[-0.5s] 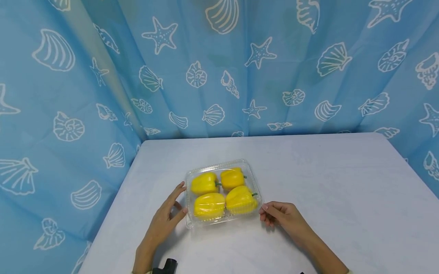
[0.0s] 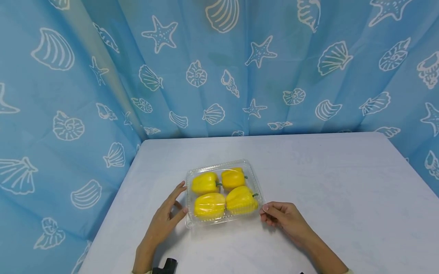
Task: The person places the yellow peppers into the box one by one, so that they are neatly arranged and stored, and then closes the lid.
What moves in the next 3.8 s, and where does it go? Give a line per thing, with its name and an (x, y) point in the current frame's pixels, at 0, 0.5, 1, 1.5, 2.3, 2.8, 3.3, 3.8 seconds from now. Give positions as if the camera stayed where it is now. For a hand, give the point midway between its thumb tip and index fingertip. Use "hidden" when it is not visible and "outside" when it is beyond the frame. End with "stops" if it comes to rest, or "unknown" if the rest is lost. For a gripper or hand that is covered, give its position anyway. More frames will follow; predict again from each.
left hand: (193, 194) (194, 194) (194, 194) (193, 194) (193, 206) (195, 221) stops
right hand: (263, 207) (263, 207) (263, 195) (261, 191) stops

